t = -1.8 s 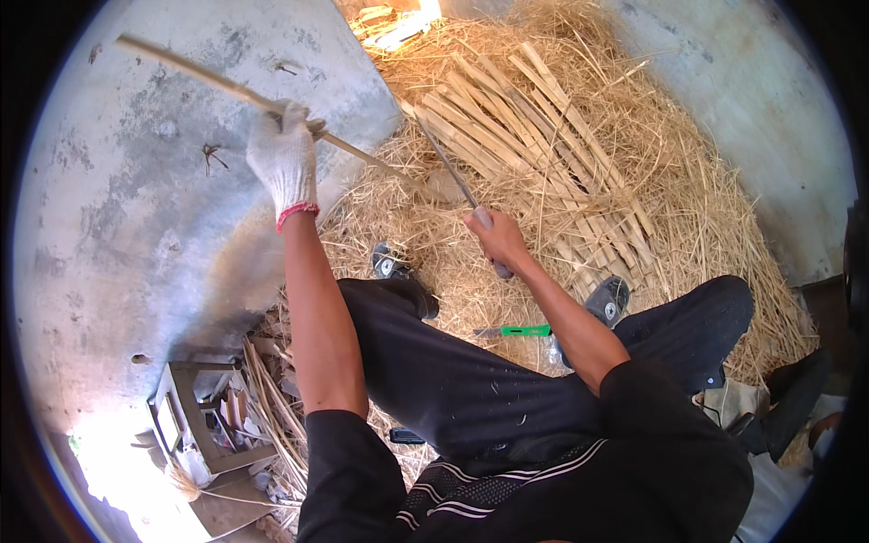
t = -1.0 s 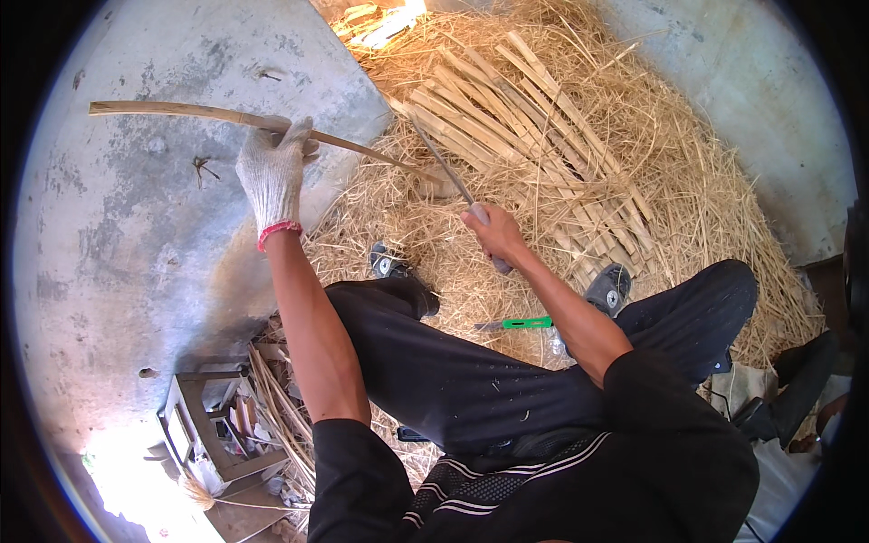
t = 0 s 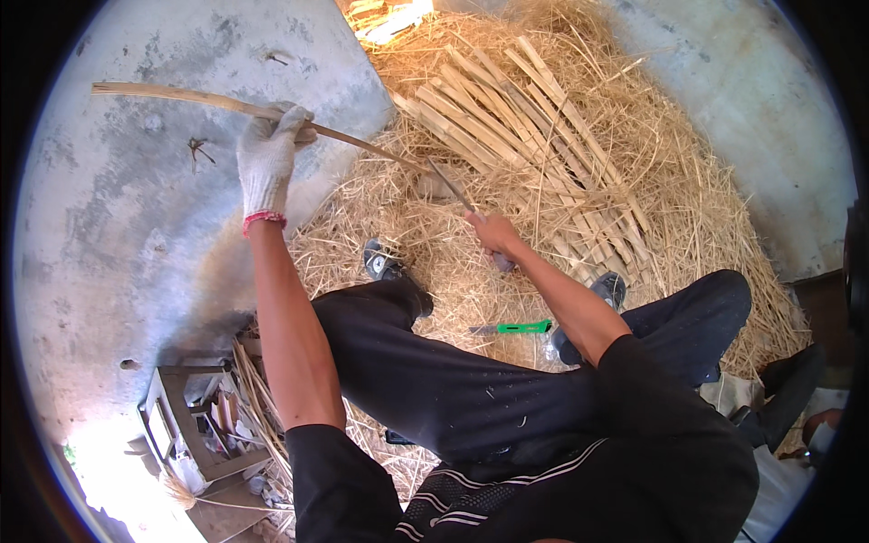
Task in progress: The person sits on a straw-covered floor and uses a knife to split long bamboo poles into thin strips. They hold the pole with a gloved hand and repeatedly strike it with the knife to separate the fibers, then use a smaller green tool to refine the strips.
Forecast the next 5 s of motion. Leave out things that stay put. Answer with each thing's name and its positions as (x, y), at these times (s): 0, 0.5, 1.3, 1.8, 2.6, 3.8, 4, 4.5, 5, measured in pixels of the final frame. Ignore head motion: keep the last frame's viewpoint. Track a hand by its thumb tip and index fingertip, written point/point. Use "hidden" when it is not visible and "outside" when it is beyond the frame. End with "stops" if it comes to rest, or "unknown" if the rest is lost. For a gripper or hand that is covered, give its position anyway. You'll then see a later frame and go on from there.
long thin bamboo strip: (258, 111) (266, 108) (272, 102) (274, 99) (284, 98) (282, 98) (283, 101) (289, 95) (275, 104)
large knife with wooden handle: (467, 206) (442, 194) (458, 214) (459, 213) (469, 219) (450, 192) (480, 223) (463, 213) (457, 213)
left hand: (296, 109)/(297, 111) (307, 105)/(310, 110) (321, 104)/(320, 109) (321, 108)/(321, 113) (341, 127)/(338, 125) (339, 121)/(336, 117) (341, 124)/(337, 120) (345, 111)/(338, 109) (331, 113)/(326, 112)
right hand: (463, 214)/(480, 240) (448, 207)/(463, 232) (459, 218)/(474, 237) (459, 219)/(474, 234) (464, 224)/(482, 238) (455, 214)/(471, 227) (477, 234)/(495, 250) (464, 223)/(477, 249) (459, 224)/(479, 246)

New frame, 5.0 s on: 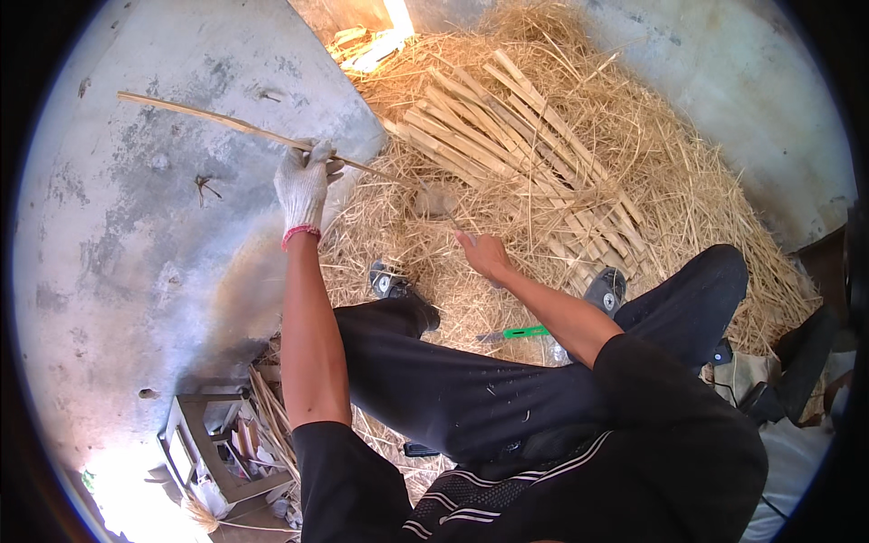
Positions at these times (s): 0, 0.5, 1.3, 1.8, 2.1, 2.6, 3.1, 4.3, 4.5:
long thin bamboo strip: (276, 137) (290, 116) (284, 127) (286, 124) (285, 124) (285, 123) (285, 124) (292, 115) (301, 111)
large knife with wooden handle: (455, 227) (450, 200) (460, 219) (469, 226) (457, 205) (473, 217) (474, 227) (473, 219) (459, 221)
left hand: (327, 142)/(322, 142) (340, 127)/(333, 133) (333, 133)/(330, 138) (334, 130)/(332, 136) (330, 131)/(327, 138) (331, 130)/(326, 137) (328, 130)/(325, 136) (347, 131)/(339, 130) (350, 127)/(342, 133)
right hand: (458, 237)/(480, 256) (456, 226)/(472, 250) (462, 224)/(481, 252) (469, 233)/(490, 250) (463, 206)/(477, 236) (482, 216)/(483, 244) (481, 234)/(496, 259) (476, 231)/(480, 260) (469, 237)/(476, 264)

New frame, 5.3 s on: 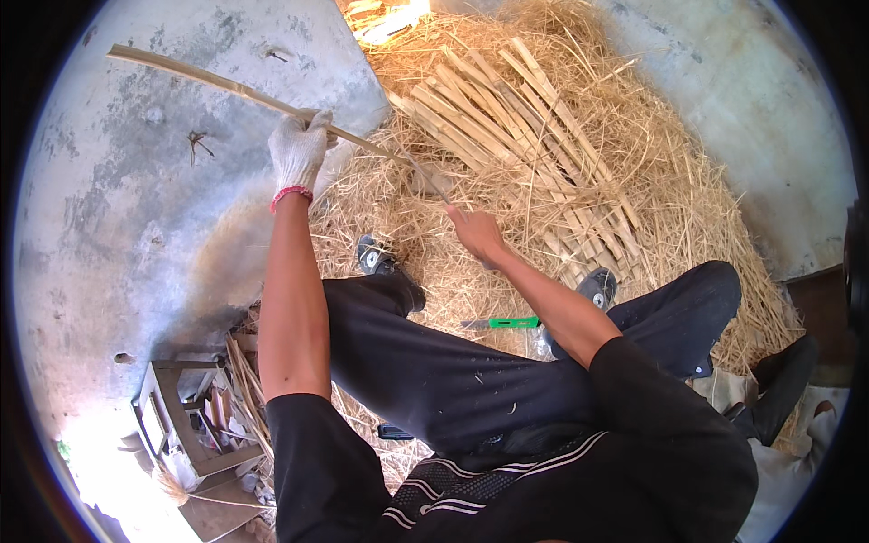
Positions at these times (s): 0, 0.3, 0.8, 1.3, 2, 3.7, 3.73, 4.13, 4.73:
long thin bamboo strip: (276, 105) (280, 95) (287, 88) (284, 99) (283, 99) (277, 110) (276, 110) (285, 106) (328, 73)
large knife with wooden handle: (443, 198) (452, 196) (455, 199) (453, 203) (472, 205) (450, 195) stops
left hand: (330, 110)/(324, 117) (335, 108)/(331, 112) (345, 107)/(341, 110) (343, 115)/(341, 118) (349, 118)/(348, 118) (333, 117)/(332, 118) (332, 118)/(331, 119) (338, 115)/(337, 116) (368, 95)/(363, 100)
right hand: (452, 207)/(469, 235) (463, 196)/(474, 230) (462, 203)/(468, 233) (460, 205)/(472, 228) (479, 215)/(492, 239) (458, 199)/(464, 227) (459, 196)/(461, 229) (453, 204)/(462, 226) (460, 200)/(483, 225)

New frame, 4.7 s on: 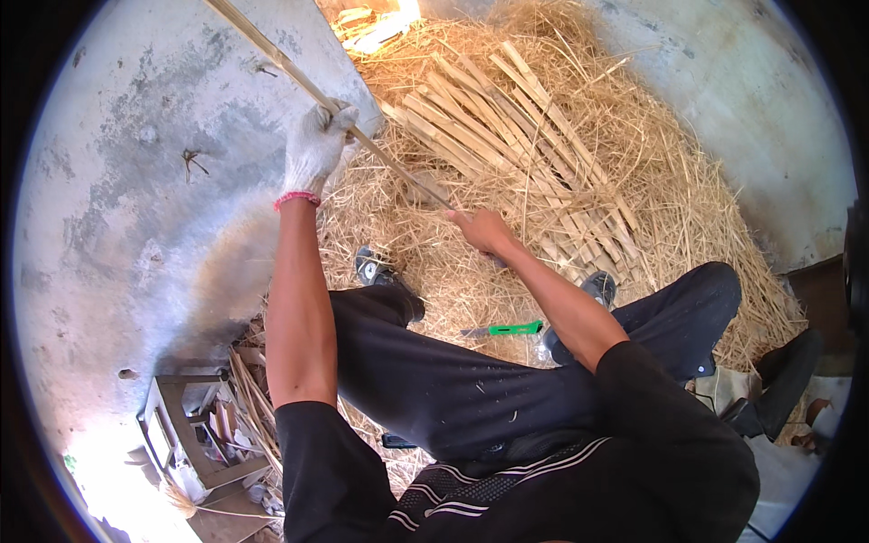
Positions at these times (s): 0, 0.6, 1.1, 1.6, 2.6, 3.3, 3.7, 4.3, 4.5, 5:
long thin bamboo strip: (314, 91) (291, 98) (299, 100) (301, 97) (295, 103) (287, 113) (269, 127) (256, 144) (256, 148) (253, 155)
large knife with wooden handle: (445, 205) (432, 194) (445, 204) (448, 215) (441, 211) (440, 216) (435, 218) (437, 213) (425, 211) (436, 215)
left hand: (354, 111)/(349, 115) (339, 115)/(335, 118) (343, 118)/(342, 118) (346, 119)/(345, 119) (334, 113)/(324, 124) (330, 121)/(323, 131) (316, 131)/(316, 138) (300, 139)/(302, 148) (300, 143)/(304, 152) (301, 149)/(303, 154)
right hand: (452, 209)/(476, 233) (433, 205)/(452, 231) (451, 200)/(465, 234) (457, 222)/(469, 251) (449, 222)/(456, 254) (443, 226)/(457, 250) (441, 228)/(452, 246) (439, 219)/(450, 248) (428, 218)/(439, 249) (436, 220)/(451, 241)

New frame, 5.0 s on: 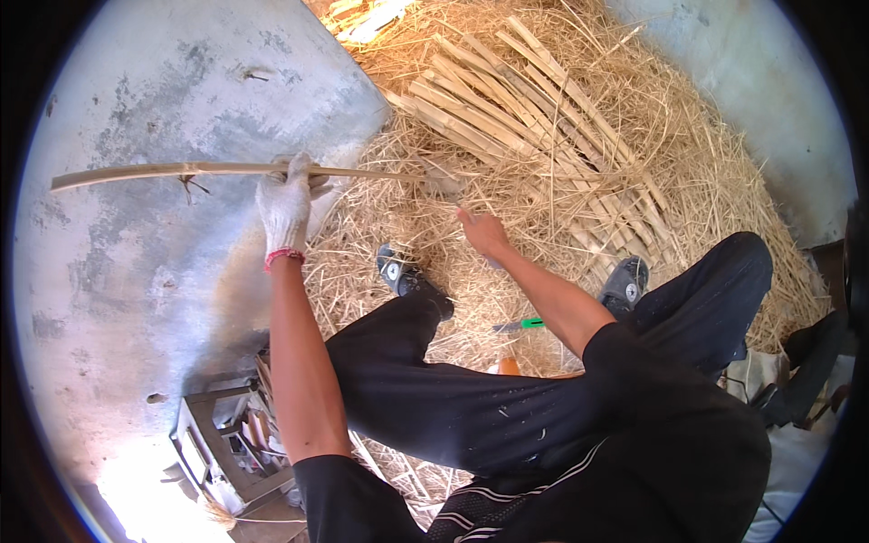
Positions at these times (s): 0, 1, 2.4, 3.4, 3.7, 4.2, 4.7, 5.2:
long thin bamboo strip: (253, 168) (249, 195) (256, 177) (248, 165) (271, 136) (241, 193) (176, 234) (215, 217)
large knife with wooden handle: (459, 206) (460, 206) (463, 205) (467, 217) (464, 196) (465, 205) (478, 222) (501, 252)
left hand: (305, 154)/(308, 159) (299, 176)/(302, 181) (310, 160)/(314, 165) (300, 151)/(304, 156) (327, 130)/(328, 137) (283, 171)/(288, 180) (123, 267)/(135, 256) (89, 364)/(93, 334)
right hand: (459, 213)/(476, 232) (456, 212)/(473, 228) (459, 215)/(477, 233) (470, 224)/(477, 251) (468, 211)/(477, 241) (473, 222)/(479, 250) (483, 235)/(499, 249) (542, 40)/(516, 49)

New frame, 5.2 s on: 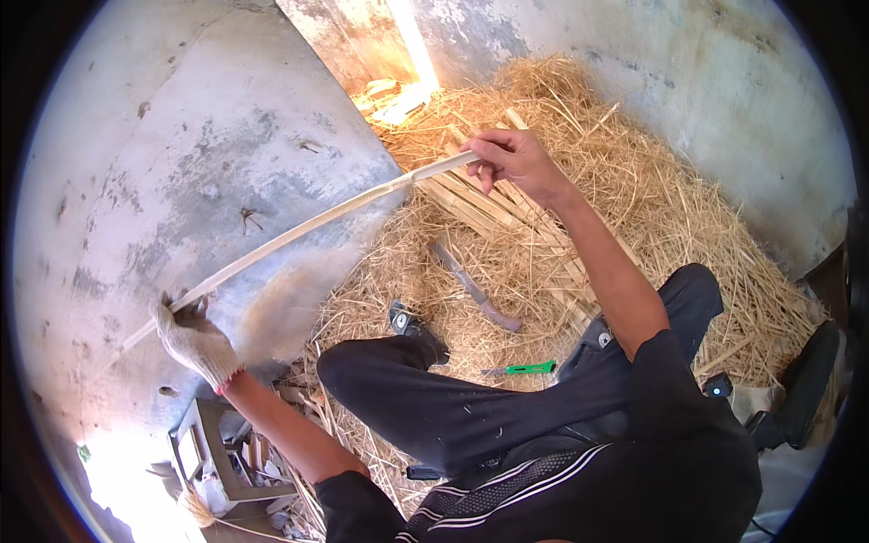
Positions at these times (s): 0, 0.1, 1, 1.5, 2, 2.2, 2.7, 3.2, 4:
long thin bamboo strip: (292, 235) (287, 238) (356, 75) (348, 104) (377, 101) (367, 115) (407, 102) (385, 118) (460, 95)
left hand: (155, 309)/(165, 292) (147, 310)/(153, 290) (457, 217)/(428, 195) (266, 196)/(261, 190) (435, 183)/(395, 146) (425, 170)/(414, 167) (487, 258)/(496, 245) (448, 194)/(436, 187) (421, 249)/(406, 199)
right hand: (474, 147)/(464, 153) (484, 159)/(474, 158) (504, 245)/(480, 250) (524, 233)/(516, 232) (522, 229)/(509, 233) (512, 237)/(504, 237) (513, 224)/(503, 231) (502, 241)/(492, 244) (528, 206)/(512, 221)

